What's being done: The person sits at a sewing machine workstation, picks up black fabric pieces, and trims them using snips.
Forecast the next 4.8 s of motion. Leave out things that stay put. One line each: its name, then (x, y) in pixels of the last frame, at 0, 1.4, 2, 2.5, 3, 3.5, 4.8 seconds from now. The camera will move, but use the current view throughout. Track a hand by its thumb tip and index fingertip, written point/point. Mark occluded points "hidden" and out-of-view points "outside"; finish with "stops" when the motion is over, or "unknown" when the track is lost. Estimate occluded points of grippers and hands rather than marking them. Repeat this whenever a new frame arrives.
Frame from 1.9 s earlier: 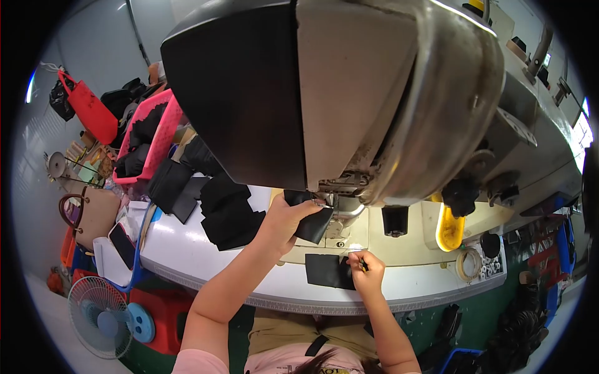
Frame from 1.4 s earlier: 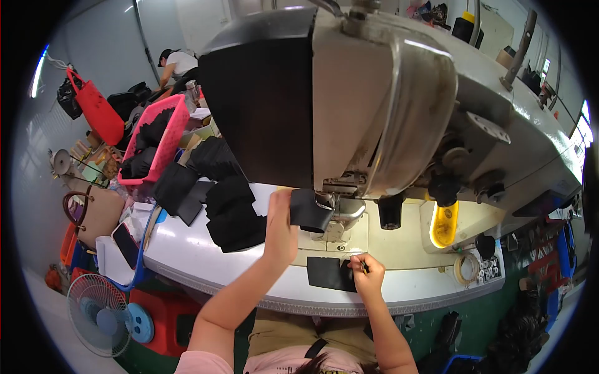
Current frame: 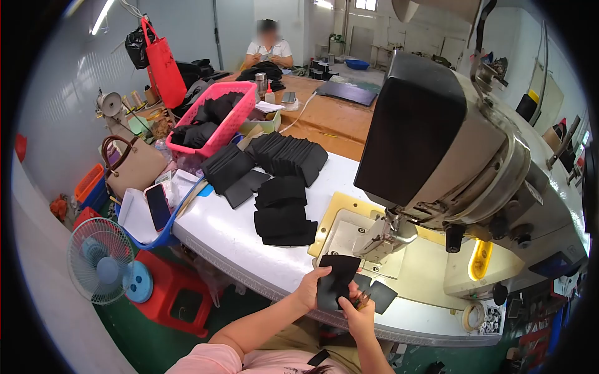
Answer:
thread snips: (362, 299) (393, 298) (388, 299) (392, 300) (385, 300) stops
black fabric piece: (336, 280) (284, 228) stops
black fabric piece: (377, 294) (377, 294) (364, 295) (364, 296) (356, 291) stops
left hand: (329, 267)/(356, 271) (316, 256)/(312, 230) (357, 297)/(358, 277) (356, 289)/(354, 281) outside outside outside
right hand: (340, 298)/(345, 300) (385, 298)/(394, 292) (383, 298)/(389, 295) (381, 297)/(387, 298) (380, 296)/(384, 297) (381, 299)/(385, 296) (384, 299)/(385, 296)

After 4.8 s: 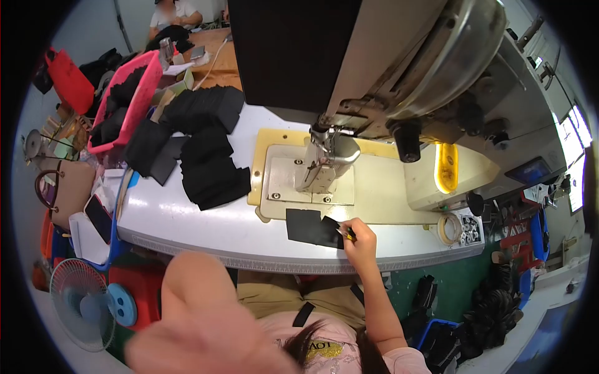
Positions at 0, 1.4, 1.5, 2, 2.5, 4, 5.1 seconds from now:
thread snips: (347, 232) (341, 243) (343, 243) (345, 231) (346, 225) (333, 225) (335, 225)
black fabric piece: (314, 229) (307, 247) (307, 249) (306, 240) (308, 235) (306, 163) (304, 148)
right hand: (346, 231)/(346, 227) (322, 248)/(325, 243) (322, 246)/(327, 242) (320, 234)/(326, 231) (323, 226)/(328, 225) (329, 225)/(328, 220) (329, 225)/(329, 220)

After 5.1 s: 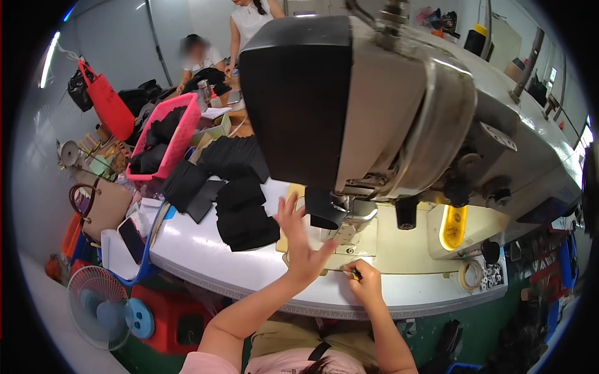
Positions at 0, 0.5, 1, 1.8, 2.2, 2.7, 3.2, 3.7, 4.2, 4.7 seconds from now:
thread snips: (355, 274) (362, 279) (326, 288) (332, 291) (330, 292) (330, 292) (328, 294) (324, 298) (260, 245) (226, 205)
black fabric piece: (324, 208) (316, 251) (292, 271) (251, 229) stops
left hand: (343, 240)/(308, 205) (323, 260)/(320, 236) (287, 274)/(292, 256) (267, 245)/(263, 223) (206, 208)/(202, 197) (215, 204)/(198, 189) (197, 192)/(191, 172) (193, 195)/(181, 169) (193, 196)/(171, 170) (185, 192)/(172, 170)
right hand: (349, 274)/(349, 270) (343, 286)/(349, 266) (307, 293)/(309, 292) (314, 296)/(312, 295) (314, 295)/(312, 294) (314, 296)/(311, 294) (313, 298)/(311, 296) (309, 298)/(307, 295) (252, 245)/(251, 233) (224, 213)/(225, 191)

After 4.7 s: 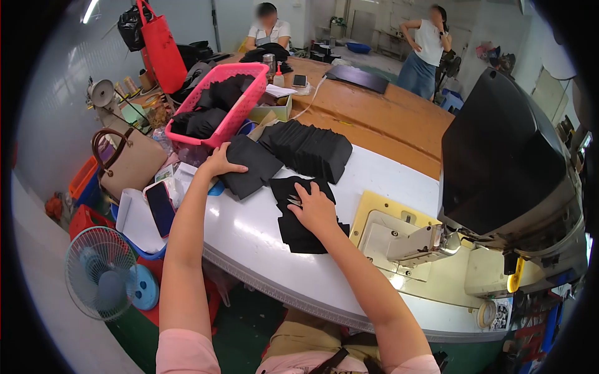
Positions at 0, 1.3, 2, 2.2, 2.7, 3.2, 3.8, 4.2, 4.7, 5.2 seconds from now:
thread snips: (296, 200) (351, 278) (362, 296) (367, 305) (437, 309) (438, 302) (440, 300) stops
thick stack of black fabric pieces: (248, 165) (234, 199) (244, 214) (292, 252) (415, 298) (412, 297) (410, 296) (410, 297) (411, 298) (418, 298)
left hand: (243, 171)/(229, 142) (236, 218)/(216, 181) (246, 215)/(232, 177) (285, 242)/(258, 204) (373, 298)/(350, 270) (493, 369)/(498, 362) unknown
right hand: (291, 207)/(299, 184) (344, 275)/(349, 263) (360, 295)/(364, 289) (349, 309)/(359, 288) (413, 315)/(416, 299) (419, 307)/(420, 294) stops

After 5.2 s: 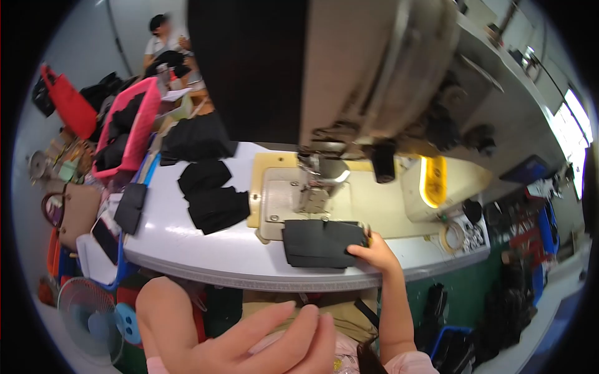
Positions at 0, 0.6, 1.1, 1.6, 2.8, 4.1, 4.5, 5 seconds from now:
thread snips: (368, 235) (366, 231) (365, 247) (343, 249) (343, 231) (372, 228) stops
black fabric piece: hidden hidden (323, 237) (305, 248) (301, 238) (295, 187) (289, 181) (297, 169)
left hand: (310, 348)/(326, 334) (360, 330)/(359, 311) (312, 239)/(306, 221) (315, 244)/(312, 240) (311, 226)/(309, 221) (306, 166)/(296, 158) (268, 169)/(269, 159) (328, 183)/(306, 158)
right hand: (347, 250)/(348, 237) (345, 242)/(353, 227) (349, 242)/(357, 241) (319, 250)/(324, 240) (318, 228)/(325, 233) (360, 220)/(360, 223) stops

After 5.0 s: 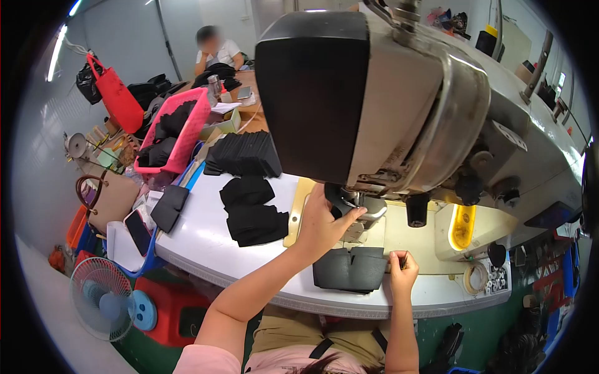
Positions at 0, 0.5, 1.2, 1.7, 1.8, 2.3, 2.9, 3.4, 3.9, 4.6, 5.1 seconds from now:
thread snips: (402, 262) (366, 289) (389, 288) (398, 273) (399, 276) (394, 282) (390, 283) (389, 283) (383, 283) (359, 290) (356, 292)
black fabric piece: (339, 199) (328, 268) (252, 216) stops
black fabric piece: (350, 269) (350, 269) (350, 269) (350, 269) (350, 269) (346, 268) (350, 270) (355, 270) (360, 272) (346, 271) (307, 268)
left hand: (366, 217)/(349, 191) (332, 286)/(332, 264) (262, 236)/(251, 211) (377, 284)/(369, 277) (380, 279)/(373, 274) (378, 274)/(365, 271) (375, 268)/(357, 267) (373, 270)/(356, 269) (367, 267)/(355, 268) (345, 271)/(344, 267) (306, 273)/(301, 267)
right hand: (392, 252)/(391, 257) (340, 296)/(343, 289) (371, 283)/(371, 286) (391, 269)/(388, 266) (389, 276)/(386, 270) (386, 280)/(386, 270) (372, 284)/(374, 274) (373, 282)/(374, 275) (372, 278)/(372, 272) (341, 284)/(350, 262) (336, 282)/(343, 260)

